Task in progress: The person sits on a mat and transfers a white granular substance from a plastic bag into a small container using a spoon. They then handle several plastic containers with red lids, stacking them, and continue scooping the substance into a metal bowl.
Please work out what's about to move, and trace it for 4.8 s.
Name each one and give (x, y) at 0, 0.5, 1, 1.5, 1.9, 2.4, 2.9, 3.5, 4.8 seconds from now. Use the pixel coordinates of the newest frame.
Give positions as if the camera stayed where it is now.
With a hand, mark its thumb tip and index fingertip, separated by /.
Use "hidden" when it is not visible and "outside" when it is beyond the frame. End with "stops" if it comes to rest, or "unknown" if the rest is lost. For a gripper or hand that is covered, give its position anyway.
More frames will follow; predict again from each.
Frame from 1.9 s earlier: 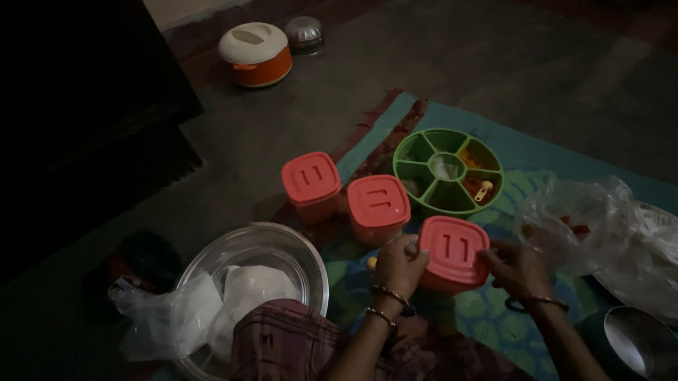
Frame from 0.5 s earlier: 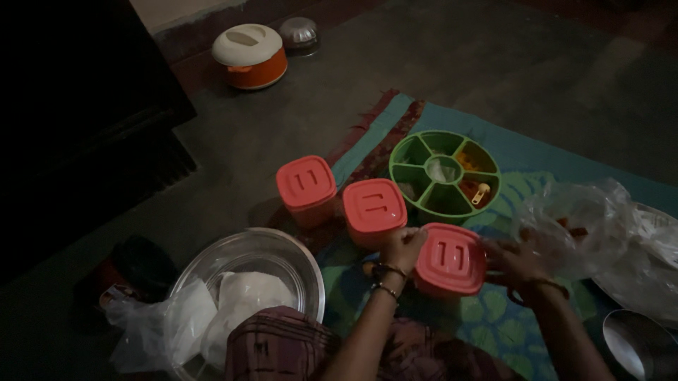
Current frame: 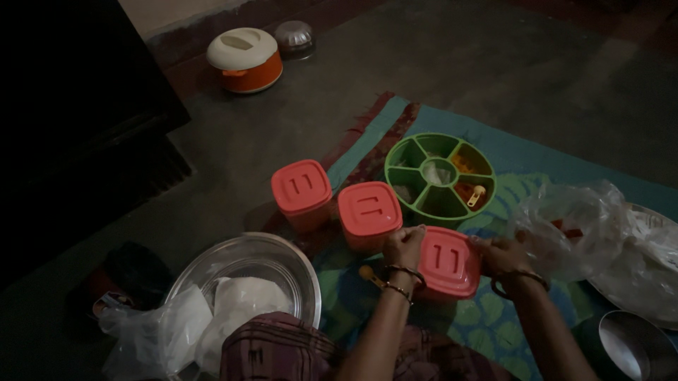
plastic container with red lid: (446, 265) (445, 266) (445, 264) (454, 246) (384, 181) (302, 166) (298, 161) stops
plastic container with red lid: (370, 215) (370, 215) (370, 215) (370, 215) (370, 215) (370, 215) (370, 215) (376, 217) (373, 187)
clear plastic bag of white granules: (246, 304) (246, 304) (246, 304) (246, 304) (246, 304) (246, 304) (246, 304) (246, 304) (259, 295)
left hand: (422, 227)/(422, 232) (422, 260)/(402, 265) (423, 267)/(408, 289) (425, 244)/(412, 272) (351, 180)/(351, 198) (269, 163)/(273, 190) (277, 173)/(284, 206) (367, 241)/(353, 218) (230, 316)/(217, 303)
right hand: (472, 236)/(475, 256) (470, 268)/(472, 277) (465, 274)/(471, 258) (480, 248)/(478, 241) (413, 171)/(408, 171) (319, 161)/(321, 162) (339, 179)/(346, 165) (375, 246)/(391, 221) (284, 295)/(282, 271)

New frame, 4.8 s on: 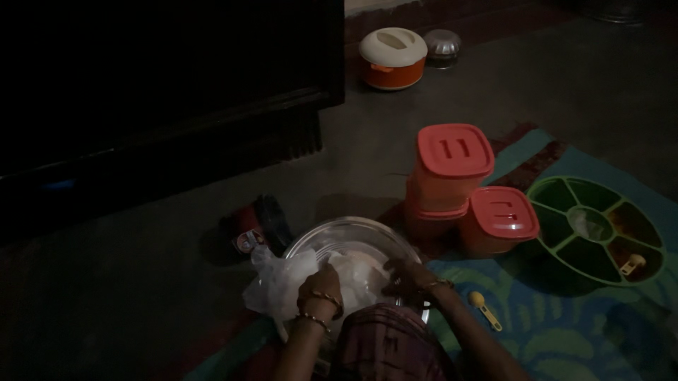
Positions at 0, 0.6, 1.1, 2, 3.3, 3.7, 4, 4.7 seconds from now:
clear plastic bag of white granules: (355, 282) (351, 278) (358, 271) (466, 272) (567, 340) stops
black tub with red label: (258, 225) (258, 225) (258, 225) (258, 225) (258, 225) (258, 225) (259, 228) (260, 203)
left hand: (333, 290)/(322, 273) (335, 242)/(329, 234) (334, 228)/(330, 241) (439, 219)/(435, 243) (527, 278)/(518, 273) (336, 231)/(329, 226) (263, 242)/(231, 224) (251, 228)/(223, 224)
right hand: (386, 290)/(386, 267) (368, 296)/(381, 299) (393, 264)/(390, 266) (514, 230)/(510, 239) (541, 283)/(544, 275) (352, 253)/(354, 245) (293, 249)/(298, 229) (272, 220)/(279, 206)

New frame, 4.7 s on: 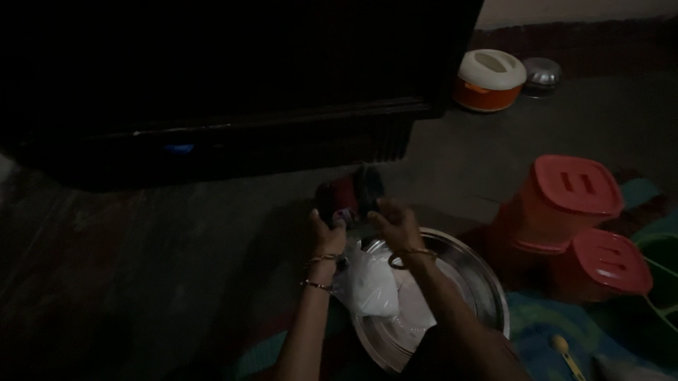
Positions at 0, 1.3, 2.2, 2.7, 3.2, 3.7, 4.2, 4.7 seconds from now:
clear plastic bag of white granules: (630, 371) outside outside outside stops
black tub with red label: (351, 197) outside outside outside outside outside outside outside
left hand: (340, 218)/(313, 209) outside outside outside outside outside/(664, 370) outside/(647, 351) outside
right hand: (370, 214)/(375, 203) outside outside outside outside outside outside outside

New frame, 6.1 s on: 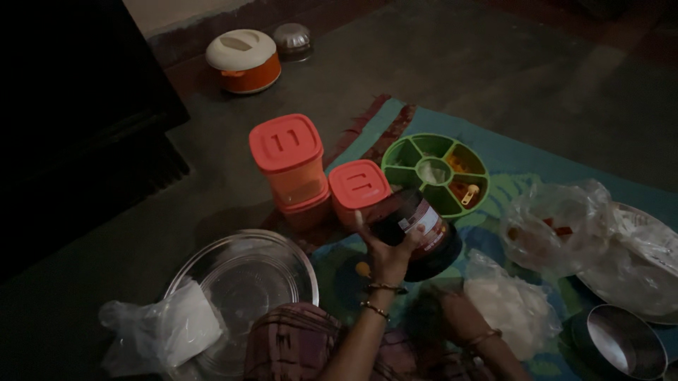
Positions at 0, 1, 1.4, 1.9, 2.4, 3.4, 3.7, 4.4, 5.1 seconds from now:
clear plastic bag of white granules: (509, 308) (509, 308) (509, 308) (509, 308) (509, 308) (509, 308) (509, 308) (509, 308) (532, 319)
black tub with red label: (415, 234) (420, 223) (421, 231) (435, 262) (442, 267) stops
small yellow plastic spoon: (363, 270) (363, 270) (363, 270) (363, 270) (363, 270) hidden hidden (420, 283) (557, 294)
left hand: (419, 230)/(359, 207) (444, 245)/(363, 204) (410, 226)/(375, 213) (388, 242)/(387, 257) (382, 243)/(376, 252) (382, 280)/(364, 263) (383, 275)/(370, 281) (411, 273)/(407, 289) (507, 316)/(516, 303)
right hand: (433, 309)/(428, 282) (514, 254)/(467, 247) (509, 245)/(461, 241) (470, 256)/(468, 251) (521, 245)/(483, 249) (414, 228)/(414, 245) (383, 243)/(385, 225) (442, 294)/(434, 281) (576, 304)/(582, 295)

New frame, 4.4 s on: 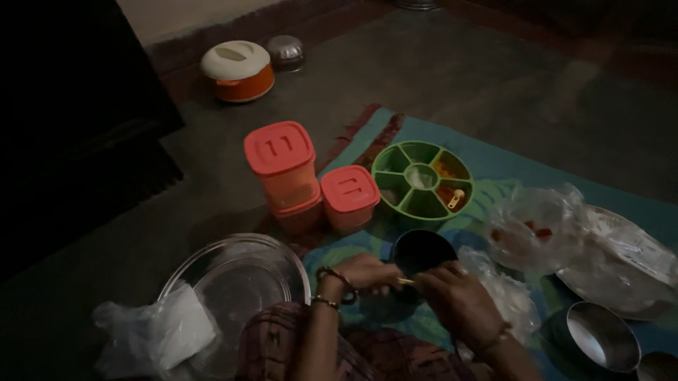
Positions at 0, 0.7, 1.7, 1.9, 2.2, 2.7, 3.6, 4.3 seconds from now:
clear plastic bag of white granules: (504, 297) (509, 315) (505, 314) (506, 315) (510, 315) (514, 308) (497, 322) (496, 319)
small yellow plastic spoon: (406, 282) (537, 292) (520, 286) (519, 289) (529, 288) (516, 288) (493, 304) hidden
left hand: (397, 273)/(394, 288) (489, 314)/(497, 301) (493, 308)/(496, 287) (484, 308)/(481, 304) (489, 318)/(489, 291) (494, 309)/(489, 305) (471, 321)/(468, 315) (444, 308)/(439, 320)
right hand: (426, 292)/(419, 280) (552, 302)/(558, 293) (529, 297)/(537, 293) (529, 301)/(536, 297) (537, 298)/(543, 295) (528, 296)/(535, 292) (501, 303)/(504, 297) (464, 264)/(470, 263)

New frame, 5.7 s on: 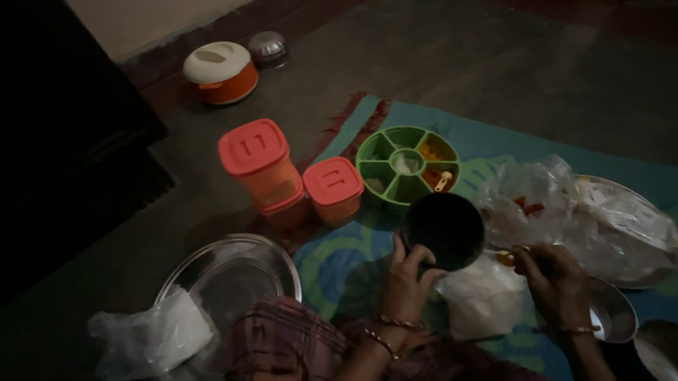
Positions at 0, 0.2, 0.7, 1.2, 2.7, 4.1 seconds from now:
black tub with red label: (441, 234) (443, 249) (448, 247) (456, 245) (465, 251) (447, 246)
small yellow plastic spoon: (507, 258) (496, 263) (499, 290) (491, 314) (507, 288) (483, 286)
left hand: (440, 268)/(426, 259) (438, 281)/(430, 268) (449, 272)/(438, 268) (457, 268)/(418, 226) (451, 263)/(425, 227) (434, 254)/(411, 227)
right hand: (521, 255)/(523, 251) (513, 262)/(514, 256) (505, 288)/(506, 284) (507, 317)/(507, 312) (522, 288)/(526, 280) (494, 287)/(493, 286)

